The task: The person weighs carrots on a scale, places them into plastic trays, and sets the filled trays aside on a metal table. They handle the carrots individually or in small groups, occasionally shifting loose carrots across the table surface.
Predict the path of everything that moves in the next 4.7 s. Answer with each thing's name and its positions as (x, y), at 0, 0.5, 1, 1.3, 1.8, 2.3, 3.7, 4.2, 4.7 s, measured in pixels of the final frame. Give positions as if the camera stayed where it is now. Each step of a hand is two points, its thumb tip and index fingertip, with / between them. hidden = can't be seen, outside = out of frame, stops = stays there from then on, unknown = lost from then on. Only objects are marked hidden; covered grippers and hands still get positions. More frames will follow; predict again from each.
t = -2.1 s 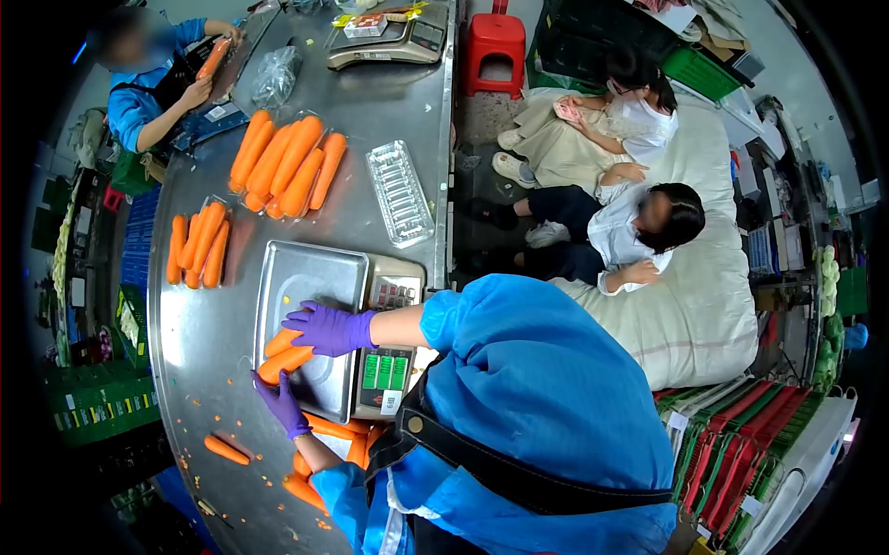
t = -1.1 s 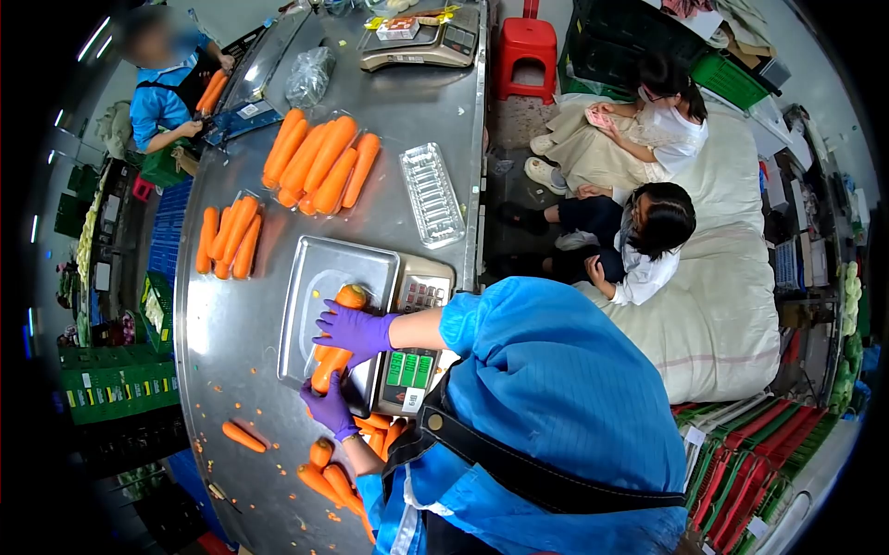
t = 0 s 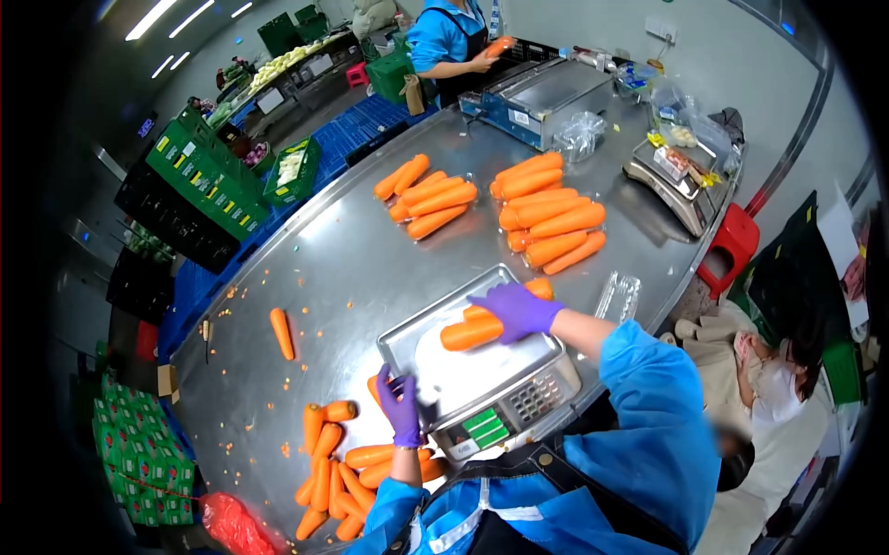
clear tray with two carrots: (496, 315) (536, 185) (515, 171) stops
stack of carrot-filled trays: (556, 233) (556, 233) (556, 233) (556, 233) (553, 220) (534, 198) (540, 191) stops
clear plastic tray: (617, 300) (617, 300) (617, 300) (617, 300) (617, 300) (617, 300) (612, 319) stops
left hand: (411, 380)/(388, 367) (391, 417)/(365, 414) (400, 385)/(378, 377) (401, 383)/(378, 372) (377, 382)/(358, 374) (351, 378)/(332, 370) unknown
right hand: (502, 338)/(471, 299) (541, 200)/(519, 176) (578, 253)/(578, 241) (580, 252)/(595, 261) (568, 214)/(592, 227) (544, 185)/(574, 197) (592, 363)/(595, 360) stops

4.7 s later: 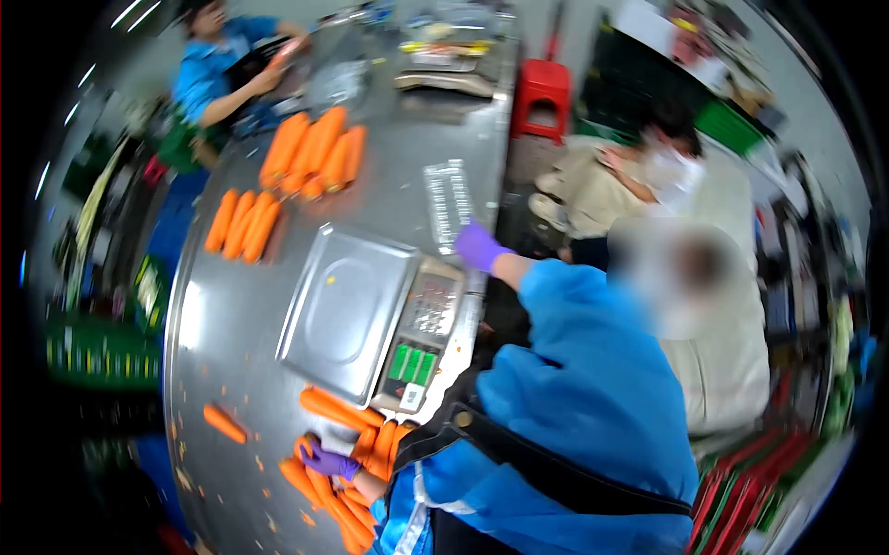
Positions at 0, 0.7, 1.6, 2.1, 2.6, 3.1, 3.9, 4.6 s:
clear plastic tray: (444, 208) (332, 310) (315, 341) (315, 341) (315, 341) (318, 337) (321, 322) (321, 322)
carrot: (333, 409) (333, 409) (303, 426) (303, 379) (315, 348) (321, 345) (321, 365) (315, 339)
carrot: (358, 412) (358, 412) (312, 416) (292, 329) (331, 322) (320, 327) (312, 315) (312, 315)
right hand: (463, 248)/(463, 247) (363, 348)/(362, 348) (349, 372)/(315, 384) (326, 335)/(297, 318) (333, 298)/(324, 289) (347, 331)/(323, 307) (295, 358)/(283, 353) (414, 382)/(414, 376)

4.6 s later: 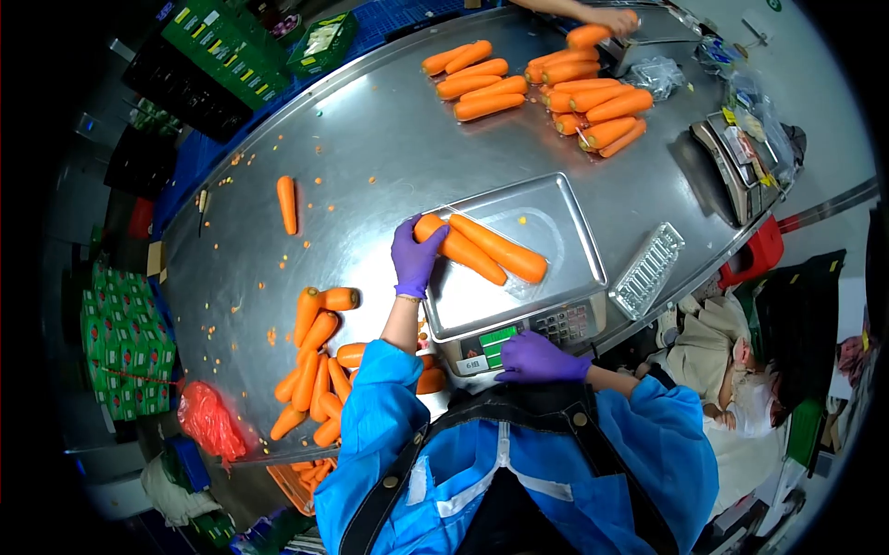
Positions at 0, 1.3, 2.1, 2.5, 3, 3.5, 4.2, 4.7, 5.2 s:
clear plastic tray: (493, 254) (635, 178) (627, 168) stops
carrot: (461, 250) (635, 187) (625, 177) stops
carrot: (500, 248) (639, 168) (629, 158) stops
clear plastic tray: (646, 271) (646, 271) (645, 270) (640, 272) (645, 267) (569, 226) (503, 241) (494, 241) (509, 247)
carrot: (307, 315) (307, 315) (302, 309) (304, 301) (303, 300) (397, 317) (476, 280) (490, 229) (506, 224)
carrot: (318, 336) (318, 336) (323, 329) (323, 321) (339, 331) (410, 350) (472, 330) (474, 327) (514, 263)
carrot: (339, 298) (339, 298) (339, 298) (339, 298) (303, 299) (329, 290) stops
left hand: (443, 229)/(424, 218) (378, 318)/(360, 305) (325, 333)/(285, 309) (327, 328)/(288, 293) (331, 347)/(332, 291) (389, 368)/(417, 296) (460, 332)/(478, 299) (494, 340)/(504, 309) (518, 276)/(539, 253)
right hand: (502, 373)/(504, 366) (636, 192)/(610, 159) (627, 308)/(637, 288) (628, 310)/(636, 306) (626, 296)/(637, 293) (588, 289)/(585, 288) (501, 302)/(495, 272) (509, 258)/(513, 221) (548, 225)/(536, 222)

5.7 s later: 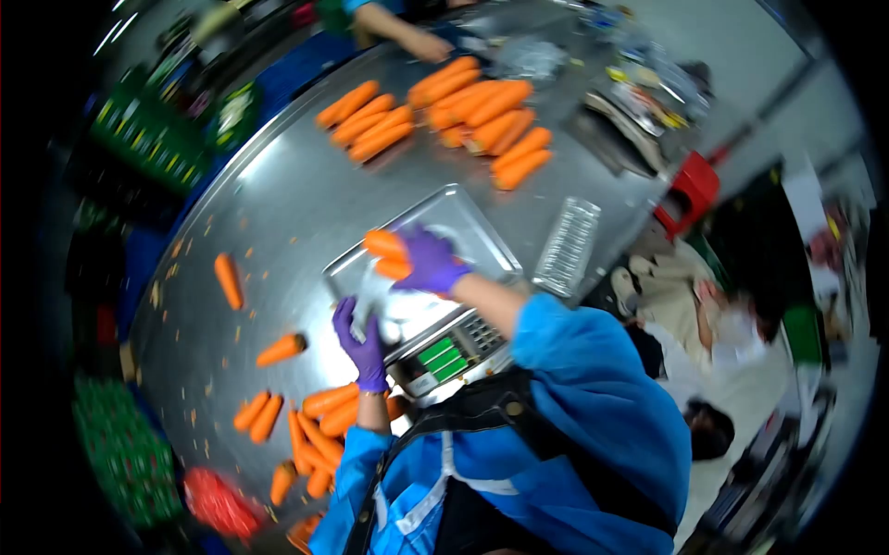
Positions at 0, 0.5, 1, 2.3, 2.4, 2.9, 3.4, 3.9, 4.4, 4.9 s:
clear plastic tray: (421, 262) (487, 223) (559, 186) (551, 181) stops
carrot: (410, 250) (487, 216) (550, 180) (540, 182) stops
carrot: (417, 272) (489, 236) (568, 192) (562, 179) stops
clear plastic tray: (567, 246) (567, 246) (567, 246) (571, 249) (572, 250) (573, 248) (470, 217) (409, 297) (393, 307) (387, 313)
carrot: (251, 411) (251, 411) (251, 411) (251, 411) (251, 411) (251, 411) (251, 411) (252, 411) (237, 406) (379, 303)
carrot: (265, 418) (265, 418) (265, 418) (265, 418) (265, 418) (265, 418) (265, 418) (268, 419) (256, 416) (325, 345)
left hand: (372, 318)/(353, 303) (352, 333)/(338, 318) (351, 328)/(336, 315) (353, 343)/(341, 327) (347, 348)/(335, 332) (340, 357)/(328, 341) (360, 363)/(344, 349) (276, 412)/(247, 399) (248, 400)/(222, 397) (326, 346)/(305, 291)
right hand: (400, 284)/(402, 227) (486, 254)/(465, 191) (558, 200)/(529, 173) (550, 292)/(550, 288) (553, 293)/(553, 289) (552, 286)/(558, 281) (494, 295)/(491, 292) (482, 292)/(449, 285) (445, 300)/(428, 291) (409, 310)/(394, 283)

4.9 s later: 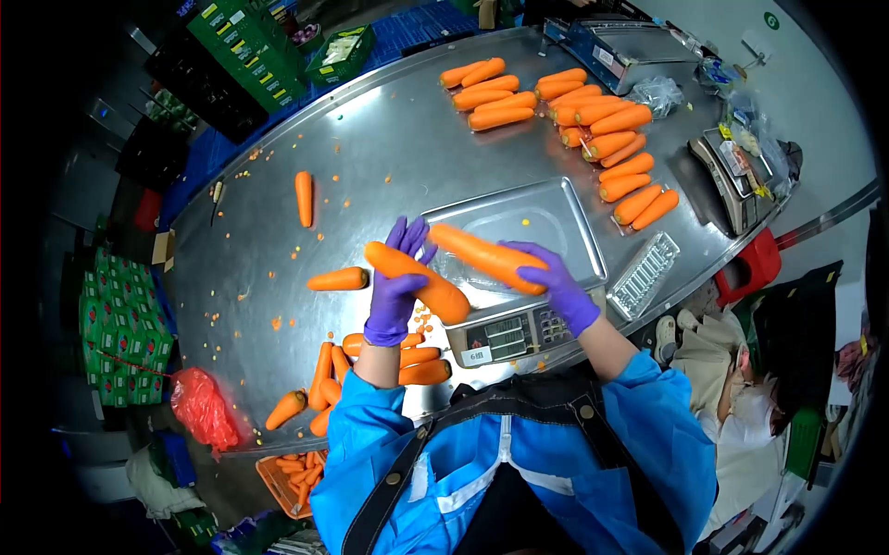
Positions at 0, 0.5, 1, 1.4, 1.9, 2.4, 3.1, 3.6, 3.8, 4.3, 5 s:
clear plastic tray: (489, 271) (496, 269) (497, 263) (633, 186) stops
carrot: (486, 258) (507, 260) (513, 252) (637, 178) stops
carrot: (418, 282) (487, 275) (477, 271) (619, 193) (637, 190) stops
clear plastic tray: (643, 275) (643, 275) (643, 275) (643, 275) (643, 275) (647, 271) (645, 272) (492, 267) (503, 275) stops
left hand: (424, 282)/(415, 223) (478, 284)/(459, 233) (431, 296)/(414, 279) (416, 306)/(401, 293) (436, 295)/(422, 280) (450, 302)/(440, 285) (444, 312)/(432, 294) (422, 320)/(388, 300) (345, 347)/(315, 342) (341, 360)/(319, 358) (352, 372)/(330, 372)
right hand: (515, 274)/(503, 246) (533, 250)/(523, 236) (497, 289)/(477, 231) (623, 210)/(605, 161) (640, 209)/(632, 170) (606, 317)/(621, 291) (623, 306)/(627, 307) (558, 292)/(539, 280) (573, 286)/(561, 271) (592, 284)/(587, 274) (591, 276)/(586, 269)

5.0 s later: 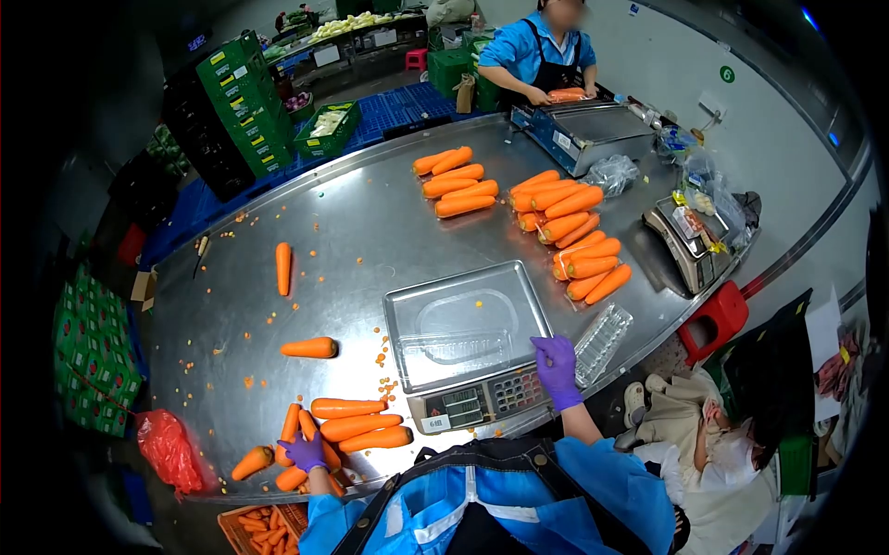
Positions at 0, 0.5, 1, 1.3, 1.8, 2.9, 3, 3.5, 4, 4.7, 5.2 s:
clear plastic tray: (599, 283) (599, 283) (599, 283) (599, 283) (599, 283) (599, 283) (599, 283) (599, 283) (599, 283) (602, 283) (594, 264)
carrot: (610, 284) (610, 284) (610, 284) (610, 284) (610, 284) (610, 284) (610, 284) (610, 284) (610, 284) (616, 278) (610, 258)
clear plastic tray: (456, 347) (456, 347) (456, 347) (456, 347) (456, 347) (457, 346) (477, 336) (588, 236) (579, 240) stops
carrot: (318, 440) (313, 433) (288, 404) (398, 355) (452, 347) (469, 334) (486, 323) (593, 226) (580, 232) stops
carrot: (320, 472) (314, 463) (317, 440) (401, 393) (422, 369) (442, 357) (463, 349) (583, 244) stops
left hand: (318, 433)/(297, 432) (334, 448)/(299, 434) (313, 427)/(280, 399) (386, 376)/(376, 346) (416, 366)/(400, 351) (401, 369)/(372, 349) (385, 374)/(359, 358) (377, 381)/(350, 370) (396, 372)/(368, 358) (373, 387)/(366, 381) (357, 391)/(355, 387)
right hand: (540, 348)/(534, 341) (539, 350)/(534, 342) (488, 362)/(479, 346) (405, 396)/(402, 353) (485, 357)/(469, 329) (466, 364)/(444, 320) (486, 351)/(463, 311) (595, 248)/(580, 216) (597, 250)/(586, 218) (600, 265)/(622, 275) (593, 246)/(614, 255)

